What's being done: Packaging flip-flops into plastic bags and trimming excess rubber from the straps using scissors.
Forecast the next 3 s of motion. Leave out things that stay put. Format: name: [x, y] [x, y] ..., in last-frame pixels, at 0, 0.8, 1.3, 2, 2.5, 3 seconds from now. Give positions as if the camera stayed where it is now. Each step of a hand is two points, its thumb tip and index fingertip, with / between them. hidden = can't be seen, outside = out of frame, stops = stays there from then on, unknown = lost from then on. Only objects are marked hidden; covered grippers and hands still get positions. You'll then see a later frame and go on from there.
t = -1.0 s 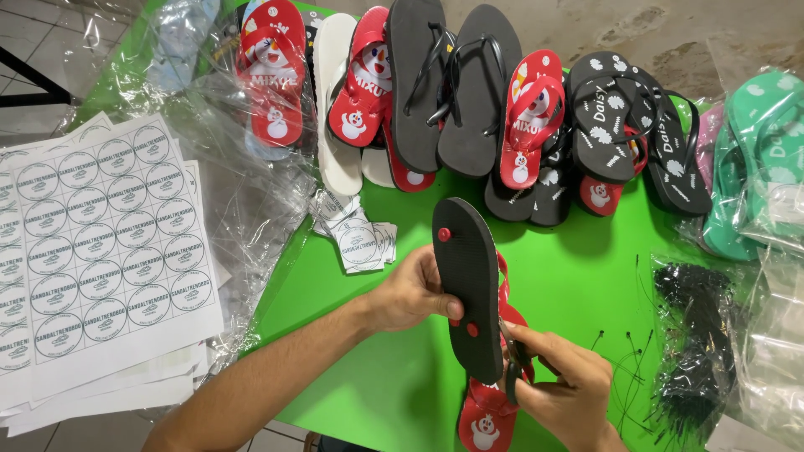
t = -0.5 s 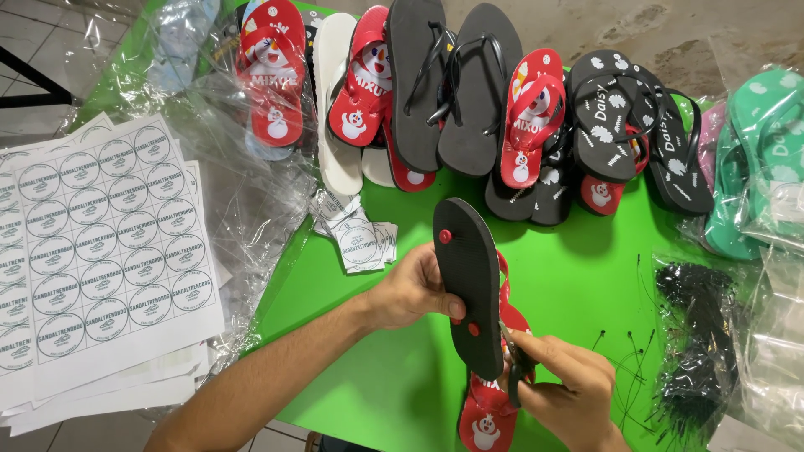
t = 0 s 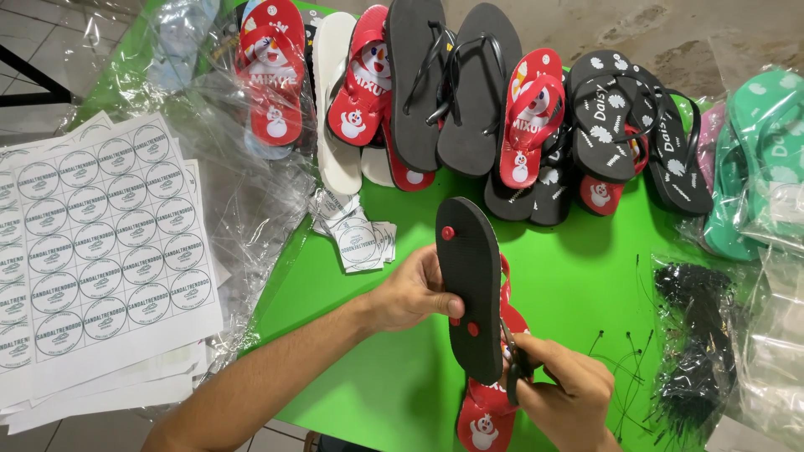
black-handled scissors: [514, 358] [510, 360] [514, 356] [520, 358] [528, 348] [540, 353]
left hand: [458, 312]/[480, 273] [461, 315]/[491, 275] [465, 320]/[494, 287] [460, 315]/[490, 280] [469, 314]/[485, 298] [470, 310]/[487, 280]
right hand: [519, 358]/[514, 339] [504, 363]/[509, 335] [525, 367]/[511, 337] [504, 358]/[514, 335] [507, 347]/[526, 317] [510, 378]/[537, 348]

